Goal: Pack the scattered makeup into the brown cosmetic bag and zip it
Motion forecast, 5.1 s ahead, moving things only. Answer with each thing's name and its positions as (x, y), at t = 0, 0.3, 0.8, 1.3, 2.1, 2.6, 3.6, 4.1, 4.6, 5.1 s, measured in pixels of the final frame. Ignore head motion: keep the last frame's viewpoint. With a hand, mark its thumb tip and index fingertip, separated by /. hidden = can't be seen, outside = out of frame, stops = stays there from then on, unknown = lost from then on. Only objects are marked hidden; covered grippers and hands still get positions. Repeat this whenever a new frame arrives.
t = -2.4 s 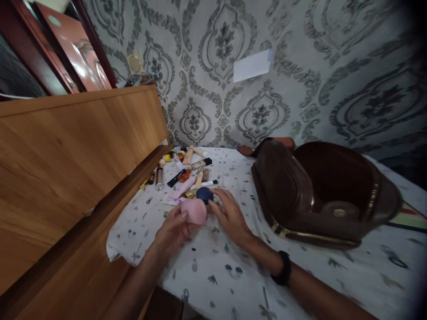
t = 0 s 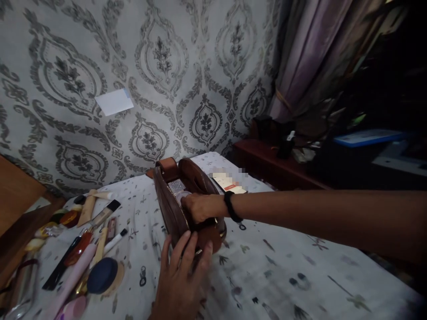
cream jar with navy lid: (105, 276) (105, 276) (105, 276) (105, 276) (105, 276) (105, 276) (105, 276) (112, 268) (112, 274) (132, 282)
left hand: (198, 263)/(210, 244) (198, 264)/(210, 245) (196, 262)/(209, 244) (196, 263)/(209, 246) (196, 262)/(209, 245) (195, 261)/(209, 243) (173, 295)/(170, 279) (114, 269)/(107, 253) (116, 278)/(111, 255) (100, 296)/(125, 269)
right hand: (184, 223)/(185, 217) (191, 216)/(191, 214) (199, 215)/(200, 215) (193, 220)/(198, 224) (189, 217)/(192, 219) (214, 217)/(212, 219) (227, 252)/(218, 237) unknown

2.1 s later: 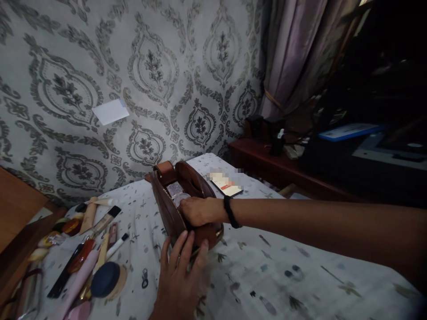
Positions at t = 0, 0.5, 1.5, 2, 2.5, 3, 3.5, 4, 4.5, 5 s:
cream jar with navy lid: (109, 280) (109, 280) (109, 280) (114, 273) (114, 278) (133, 284) (132, 294) (120, 274) (156, 200) (133, 241)
left hand: (193, 260)/(205, 242) (192, 258)/(205, 241) (172, 291)/(170, 277) (116, 272)/(109, 257) (118, 280)/(113, 258) (103, 296)/(127, 270) (118, 289)/(130, 268) (117, 276)/(111, 256) (164, 206)/(151, 183) (139, 240)/(135, 225)
right hand: (187, 218)/(190, 219) (209, 216)/(208, 218) (222, 248)/(211, 233) unknown

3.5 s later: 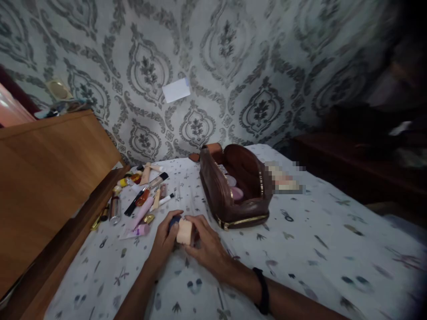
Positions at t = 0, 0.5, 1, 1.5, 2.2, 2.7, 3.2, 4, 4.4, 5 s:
cream jar with navy lid: (182, 230) (177, 215) (230, 163) (189, 197) (182, 207) (180, 207) (178, 207) (188, 216) stops
left hand: (178, 220)/(183, 213) (176, 213)/(169, 201) (230, 170)/(218, 151) (192, 197)/(188, 186) (186, 209)/(179, 194) (186, 213)/(173, 193) (184, 217)/(173, 195) (178, 205)/(188, 206) (176, 205)/(184, 212) (175, 204)/(184, 212)
right hand: (188, 242)/(183, 219) (185, 248)/(182, 233) (180, 256)/(176, 251) (182, 252)/(178, 253) (182, 251)/(179, 251) (187, 249)/(182, 254) (186, 247)/(183, 253) (190, 221)/(191, 211) (191, 218)/(189, 217) (186, 225)/(187, 218)

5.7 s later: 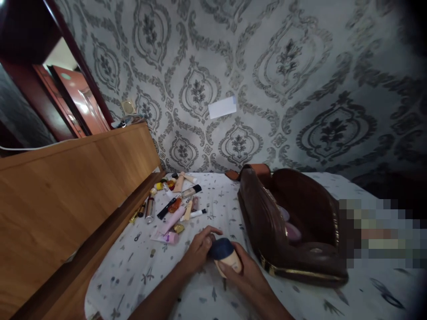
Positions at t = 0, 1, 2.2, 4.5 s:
cream jar with navy lid: (225, 256) (266, 220) (271, 185) hidden
left hand: (209, 237)/(224, 237) (215, 234)/(220, 244) (221, 242)/(226, 257) (284, 217)/(288, 214)
right hand: (220, 259)/(220, 246) (261, 239)/(258, 197) (267, 184)/(274, 181) unknown

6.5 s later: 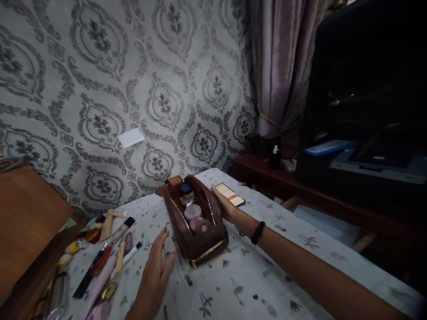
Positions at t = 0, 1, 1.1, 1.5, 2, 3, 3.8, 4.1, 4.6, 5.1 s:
glass foundation bottle: (120, 233) (120, 233) (120, 233) (120, 231) (121, 233) (157, 312) (159, 306) (163, 307) (162, 300) (161, 277)
black bottle cap: (129, 222) (129, 222) (129, 222) (128, 222) (128, 216) (122, 273) (140, 278) (151, 284) (150, 274) (162, 252)
left hand: (169, 252)/(166, 230) (136, 260)/(139, 251) (127, 254)/(130, 248) (117, 236)/(116, 233) (123, 237)/(123, 237) (115, 262)/(124, 264) (132, 266)/(142, 268) (144, 270)/(153, 272) (131, 270)/(146, 259) (161, 293)/(157, 263)

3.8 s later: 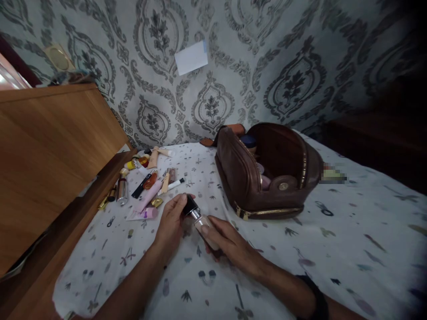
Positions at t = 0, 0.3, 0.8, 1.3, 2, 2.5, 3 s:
glass foundation bottle: (208, 233) (212, 236) (212, 230) (212, 213) (207, 214) hidden hidden
black bottle cap: (189, 205) (200, 214) (201, 206) (216, 192) (219, 198) (243, 229) (295, 224)
left hand: (187, 193)/(193, 198) (200, 201)/(204, 206) (187, 195)/(197, 192) (219, 226)/(209, 200) (218, 223)/(210, 215) (241, 236)/(233, 220) (292, 246)/(272, 219)
right hand: (198, 224)/(205, 238) (201, 222)/(208, 237) (209, 213)/(205, 228) (214, 211)/(213, 203) (217, 208)/(216, 208) (255, 246)/(252, 231) (349, 243)/(352, 227)

